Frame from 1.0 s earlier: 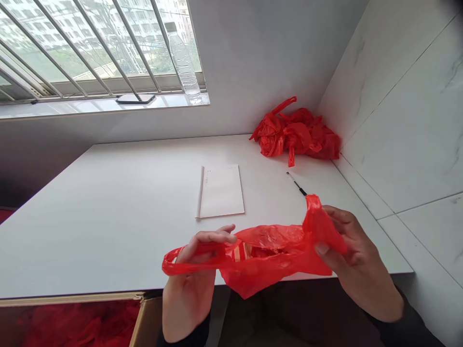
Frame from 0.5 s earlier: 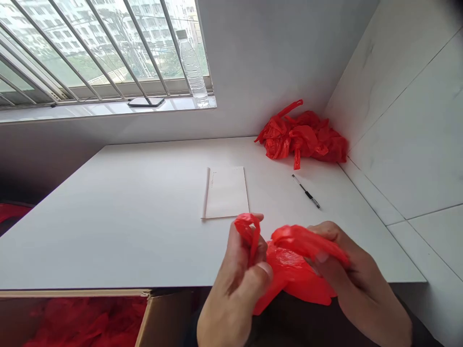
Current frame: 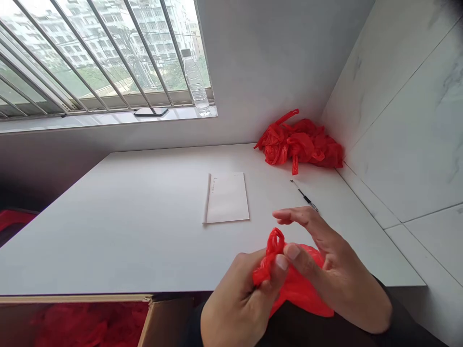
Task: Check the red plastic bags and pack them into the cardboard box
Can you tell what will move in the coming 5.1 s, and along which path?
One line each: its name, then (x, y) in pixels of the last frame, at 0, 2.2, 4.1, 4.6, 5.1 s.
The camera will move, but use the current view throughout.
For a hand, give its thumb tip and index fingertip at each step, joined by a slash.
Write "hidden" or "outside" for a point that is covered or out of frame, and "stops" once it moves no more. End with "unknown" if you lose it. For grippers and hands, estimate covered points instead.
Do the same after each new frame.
red plastic bag: (297, 280) (277, 288) hidden hidden hidden
left hand: (288, 255)/(273, 293) (225, 271)/(229, 243) unknown

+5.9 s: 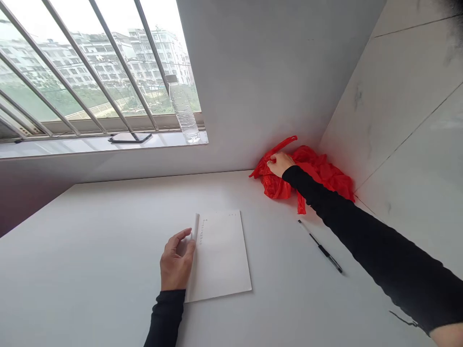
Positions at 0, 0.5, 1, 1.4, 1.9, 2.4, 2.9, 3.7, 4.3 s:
red plastic bag: (272, 164) (262, 209) (314, 346) outside outside outside outside outside outside
left hand: (193, 241)/(190, 231) (201, 259)/(204, 247) outside/(285, 316) outside/(309, 333) outside outside/(238, 336) outside/(266, 345) outside/(258, 345) outside/(229, 346)
right hand: (264, 155)/(265, 154) (297, 217)/(286, 195) outside outside/(332, 328) outside/(328, 344) (370, 341)/(352, 313) outside/(334, 346) outside/(343, 342) outside/(368, 321)

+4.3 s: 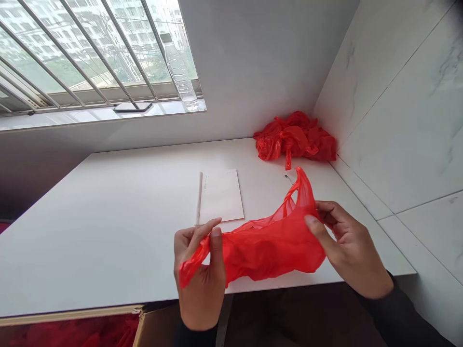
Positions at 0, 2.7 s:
red plastic bag: (266, 245) (264, 269)
left hand: (219, 234)/(218, 221) (237, 252)/(233, 260)
right hand: (307, 218)/(304, 209) (263, 254)/(262, 247)

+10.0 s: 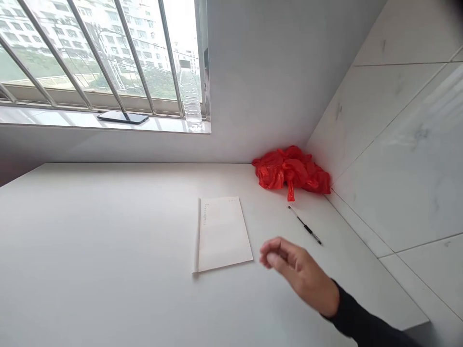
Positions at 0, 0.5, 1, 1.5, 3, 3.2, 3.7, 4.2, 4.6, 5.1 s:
red plastic bag: (269, 174) (273, 169) (288, 193) outside hidden hidden outside outside outside outside
right hand: (268, 255)/(261, 256) (260, 179)/(262, 173) (307, 208)/(294, 196) (348, 302)/(328, 264) outside outside/(317, 332) outside (310, 314)/(300, 290) (305, 298)/(300, 296) (296, 310)/(294, 309)

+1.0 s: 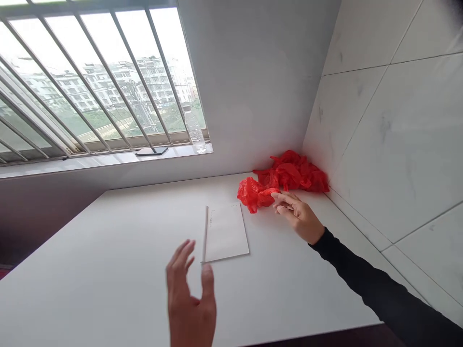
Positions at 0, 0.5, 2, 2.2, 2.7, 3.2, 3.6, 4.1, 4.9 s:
red plastic bag: (255, 195) (289, 287) (245, 314) (250, 307) (250, 305) (263, 305) (267, 308) (261, 309) (261, 304)
right hand: (278, 205)/(270, 196) (297, 272)/(286, 246) (290, 312)/(268, 294) (281, 298)/(270, 289) (280, 320)/(293, 343) (288, 292)/(282, 274) (280, 277)/(279, 277) (277, 288)/(277, 289) (275, 296)/(269, 274)

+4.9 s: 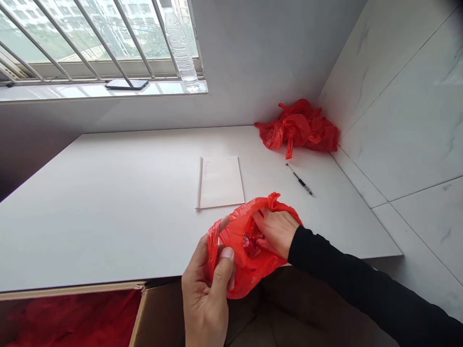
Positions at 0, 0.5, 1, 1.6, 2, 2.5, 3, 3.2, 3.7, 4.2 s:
red plastic bag: (250, 245) (253, 248) (256, 243) (253, 250) (256, 240) (260, 247) (259, 244) (255, 245) (261, 245) (268, 238)
left hand: (230, 249)/(223, 223) (232, 246)/(224, 225) (233, 247)/(226, 222) (230, 249)/(225, 223) (239, 249)/(233, 223) (243, 250)/(236, 226) (239, 249)/(231, 225) (235, 248)/(228, 225) (243, 250)/(238, 228) (246, 246)/(238, 223)
right hand: (261, 238)/(257, 221) (245, 228)/(258, 223) (266, 235)/(265, 233) (268, 245)/(264, 247) (272, 223)/(272, 222) (282, 254)/(278, 243) (257, 247)/(261, 235) (259, 242)/(253, 239) (257, 224)/(259, 218) (294, 215)/(286, 218)

